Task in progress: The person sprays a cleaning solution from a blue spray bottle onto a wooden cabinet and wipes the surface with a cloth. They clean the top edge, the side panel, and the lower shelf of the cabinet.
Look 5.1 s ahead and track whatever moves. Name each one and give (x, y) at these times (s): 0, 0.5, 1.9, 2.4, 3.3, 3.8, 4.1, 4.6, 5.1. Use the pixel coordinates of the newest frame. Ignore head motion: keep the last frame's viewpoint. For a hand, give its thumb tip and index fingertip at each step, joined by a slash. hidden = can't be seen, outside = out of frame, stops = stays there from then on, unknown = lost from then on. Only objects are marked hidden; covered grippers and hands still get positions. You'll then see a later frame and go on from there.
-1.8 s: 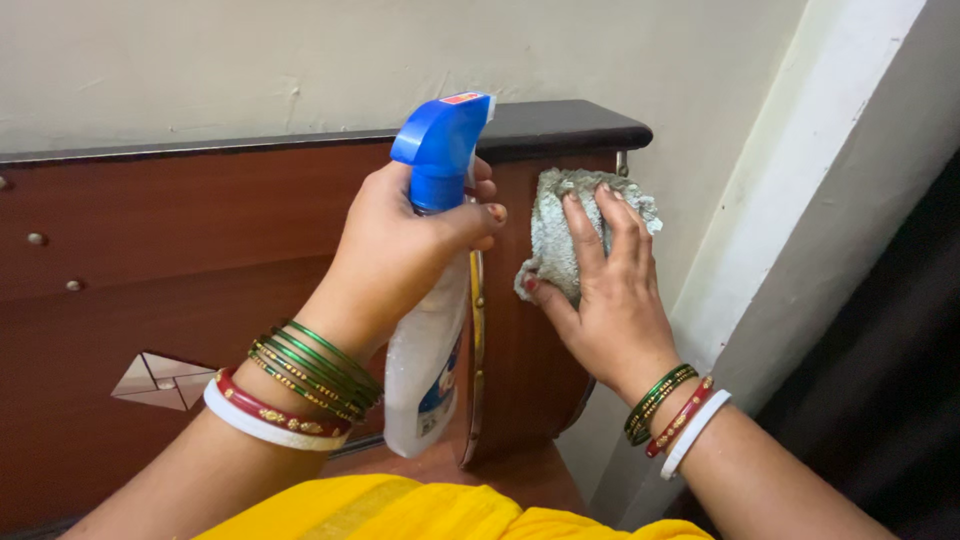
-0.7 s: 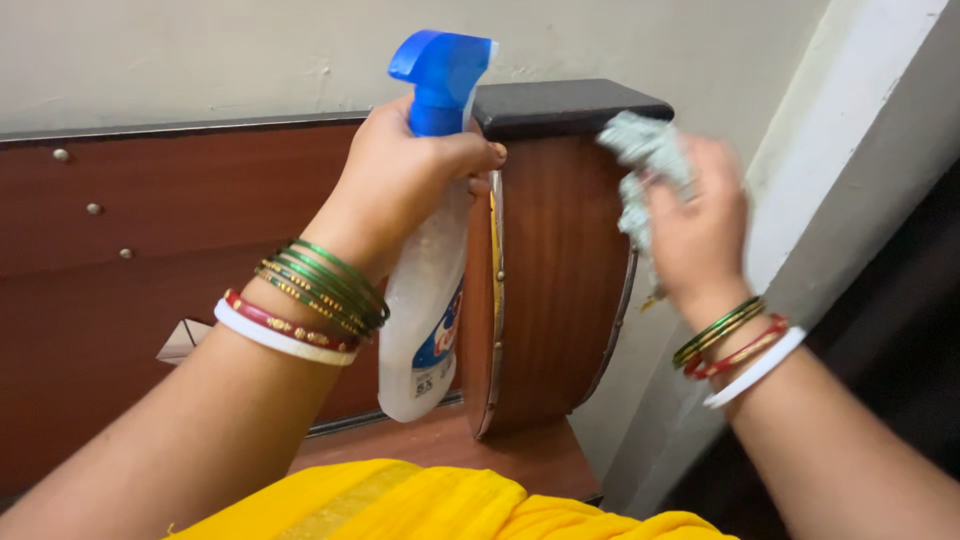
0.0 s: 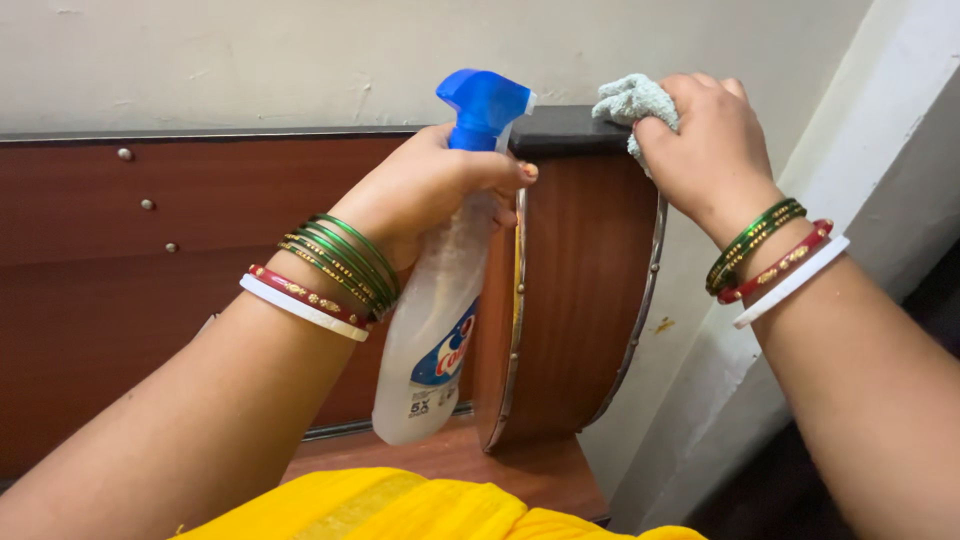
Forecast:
spray bottle with blue trigger head: (449, 262) (446, 261) (445, 272) (454, 267) (453, 270) (449, 262) (453, 260) (473, 300) (462, 316)
pale green cloth: (641, 110) (637, 115) (640, 109) (577, 142) (604, 105) (542, 95) (659, 93) (524, 97) (614, 102)
left hand: (519, 172)/(519, 182) (516, 162)/(510, 176) (524, 180)/(517, 187) (520, 172)/(511, 181) (523, 178)/(508, 184) (512, 177)/(501, 184) (508, 178)/(505, 179) (545, 234)/(531, 225) (546, 255)/(524, 259)
right hand: (647, 120)/(653, 106) (646, 133)/(649, 118) (630, 108)/(647, 116) (566, 136)/(561, 128) (597, 111)/(615, 121) (556, 95)/(554, 92) (681, 96)/(684, 90) (539, 91)/(543, 86) (625, 98)/(637, 96)

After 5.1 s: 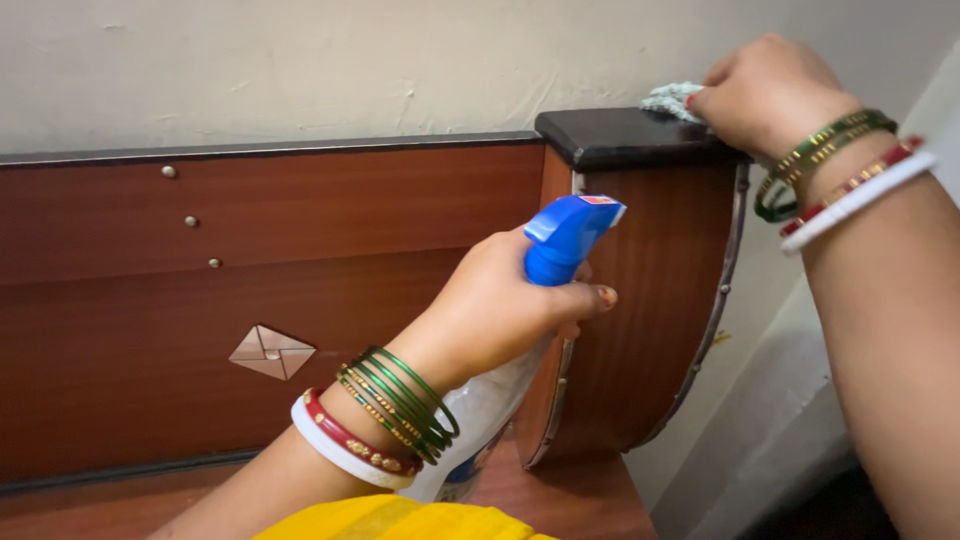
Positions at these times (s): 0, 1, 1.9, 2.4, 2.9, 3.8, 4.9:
spray bottle with blue trigger head: (513, 364) (516, 359) (502, 353) (510, 369) (490, 356) (503, 356) (448, 422)
pale green cloth: (678, 102) (707, 120) (691, 140) (623, 128) (598, 129) (613, 316) (616, 251)
left hand: (606, 300)/(580, 300) (600, 298)/(581, 300) (580, 299)/(578, 237) (594, 320)/(590, 283) (567, 305)/(563, 268) (562, 299)/(541, 276) (502, 393)/(480, 404)
right hand: (692, 98)/(705, 94) (708, 110)/(721, 101) (693, 114)/(679, 100) (619, 113)/(612, 100) (593, 180)/(571, 159) (597, 372)/(582, 323) (625, 305)/(603, 259)

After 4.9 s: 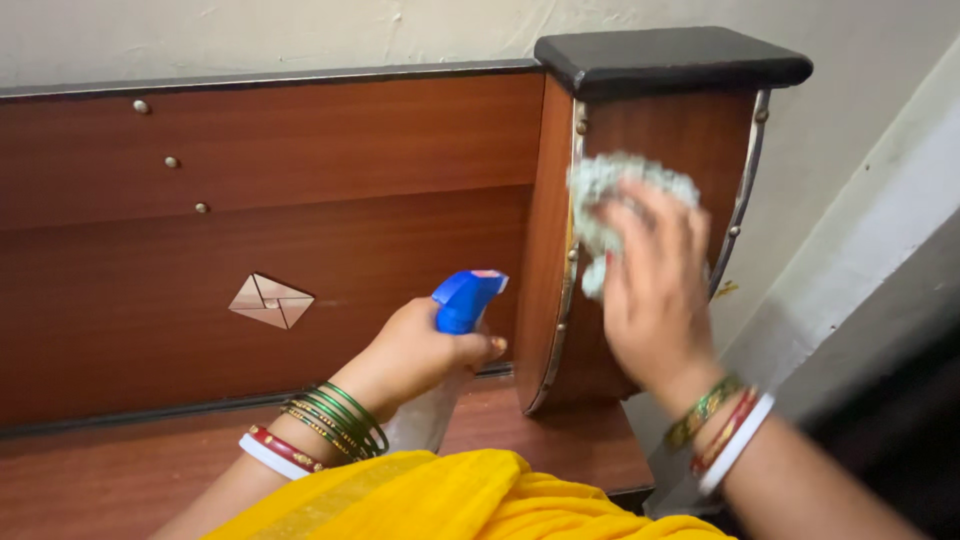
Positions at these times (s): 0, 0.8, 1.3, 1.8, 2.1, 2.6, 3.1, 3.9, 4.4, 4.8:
spray bottle with blue trigger head: (442, 375) (484, 352) (487, 342) (486, 341) (487, 339) (482, 342) (482, 343) (505, 353) (499, 373) (486, 375)
pale green cloth: (619, 207) (600, 162) (609, 165) (697, 172) (660, 171) (603, 216) (605, 178) (641, 235) (644, 217) (625, 342)
left hand: (496, 348)/(474, 357) (557, 326)/(541, 307) (561, 324)/(555, 278) (554, 320)/(554, 253) (554, 324)/(556, 257) (547, 318)/(544, 280) (552, 317)/(538, 299) (575, 331)/(555, 324) (562, 351)/(539, 326) (537, 376)/(517, 348)
right hand: (625, 264)/(606, 215) (615, 195)/(603, 155) (610, 211)/(607, 158) (716, 191)/(705, 149) (653, 197)/(661, 158) (592, 286)/(581, 227) (616, 211)/(603, 158) (628, 271)/(640, 218) (652, 245)/(654, 187) (597, 374)/(623, 322)

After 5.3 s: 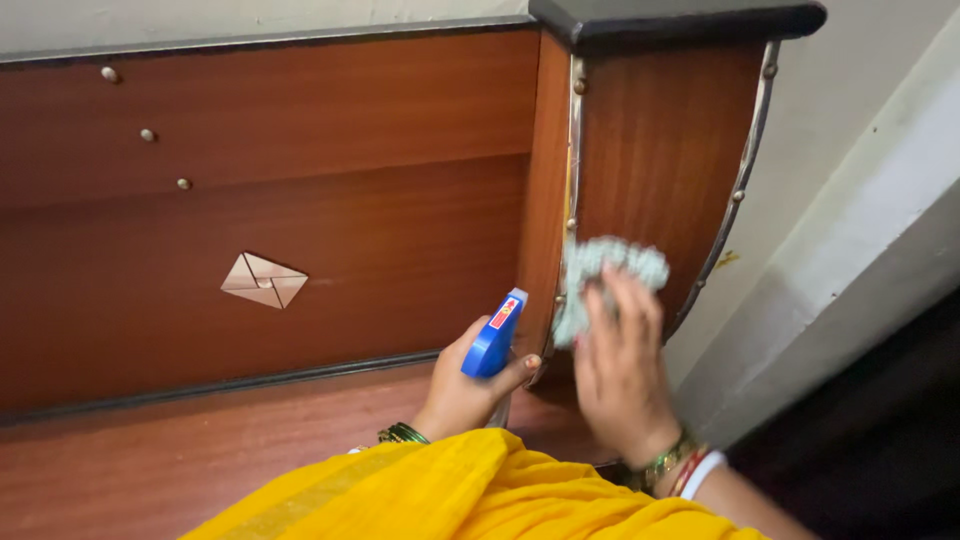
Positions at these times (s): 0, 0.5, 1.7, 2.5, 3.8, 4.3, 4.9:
pale green cloth: (603, 279) (612, 186) (713, 170) (687, 279) (588, 321) (583, 328) (581, 349)
left hand: (537, 362)/(517, 331) (533, 368)/(512, 337) (542, 379)/(519, 358) (530, 374)/(514, 342) (535, 383)/(520, 338) stops
right hand: (580, 336)/(589, 286) (585, 248)/(598, 183) (689, 222)/(711, 151) (666, 305)/(699, 247) (566, 378)/(558, 322) (569, 384)/(552, 333) (575, 411)/(559, 364)

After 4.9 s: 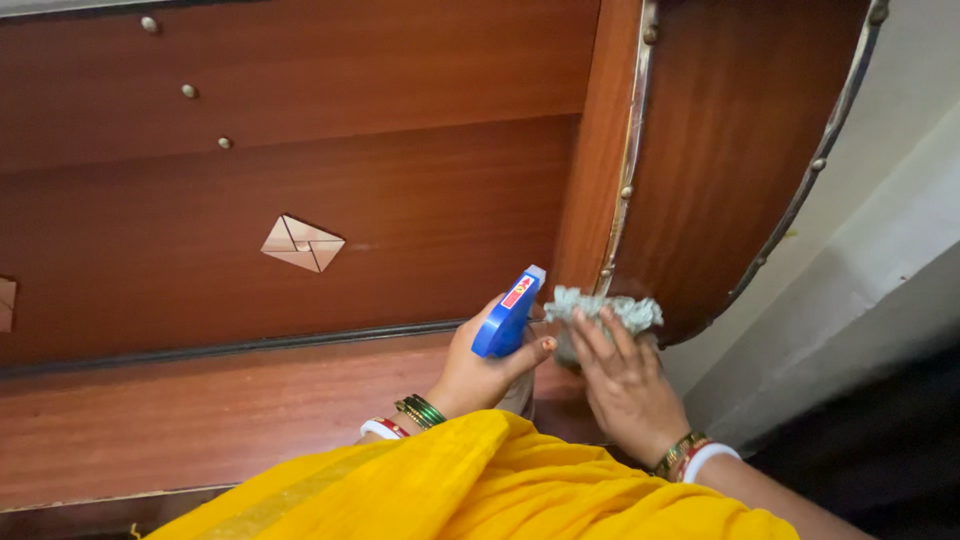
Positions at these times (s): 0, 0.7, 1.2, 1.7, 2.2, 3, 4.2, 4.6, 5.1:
spray bottle with blue trigger head: (506, 334) (508, 338) (508, 340) (501, 336) (500, 335) (514, 347) (514, 337) (520, 332) (534, 340)
pale green cloth: (602, 318) (588, 347) (586, 349) (583, 360) (560, 388) (557, 386) (709, 314) (736, 291) (686, 355)
left hand: (553, 347)/(538, 309) (555, 351)/(539, 318) (551, 352)/(539, 316) (548, 348)/(535, 323) (547, 348)/(536, 321) (560, 361)/(546, 328) (560, 354)/(543, 320) (565, 346)/(547, 310) (583, 352)/(562, 323)
right hand: (594, 381)/(578, 333) (593, 405)/(567, 349) (581, 407)/(568, 349) (577, 423)/(569, 363) (586, 366)/(576, 362) (578, 366)/(571, 363) (722, 292)/(747, 289) (751, 263)/(783, 263) (712, 333)/(730, 321)

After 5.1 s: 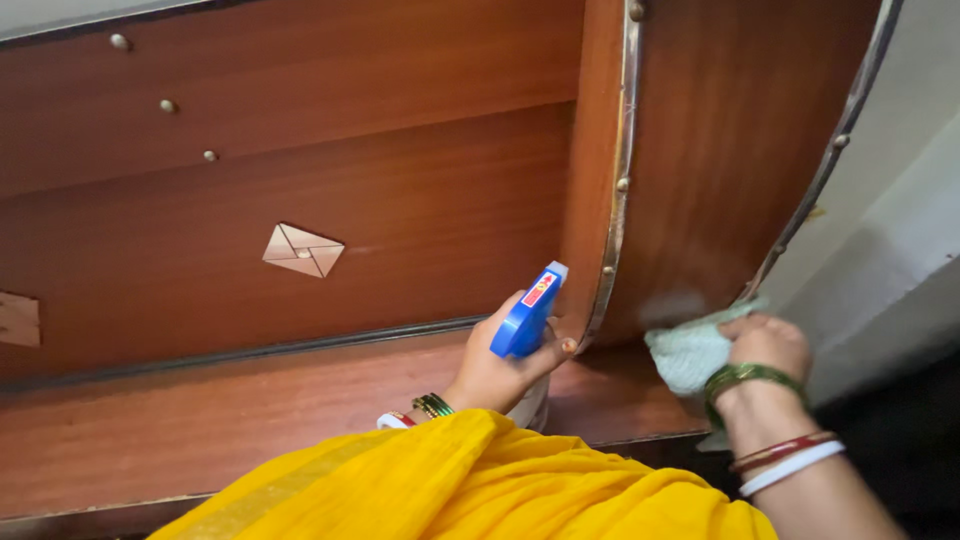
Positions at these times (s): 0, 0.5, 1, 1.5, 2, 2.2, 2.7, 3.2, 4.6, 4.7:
spray bottle with blue trigger head: (522, 334) (525, 334) (542, 334) (567, 341) (508, 352) (491, 353) (492, 358) (486, 352) (513, 350) (512, 348)
pale green cloth: (696, 347) (660, 366) (695, 326) (648, 357) (633, 308) (603, 345) (602, 383) (662, 336) (638, 375) (628, 373)
left hand: (573, 347)/(553, 317) (576, 343)/(559, 312) (592, 350)/(570, 324) (605, 367)/(585, 347) (560, 361)/(547, 313) (544, 365)/(536, 332) (541, 374)/(533, 333) (533, 369)/(523, 329) (555, 360)/(548, 328) (553, 360)/(548, 326)
right hand: (724, 324)/(744, 311) (685, 333)/(697, 324) (732, 305)/(732, 289) (672, 337)/(691, 328) (652, 278)/(682, 260) (628, 319)/(649, 307) (620, 342)/(623, 336) (699, 308)/(692, 295) (658, 353)/(650, 340) (653, 357)/(644, 344)

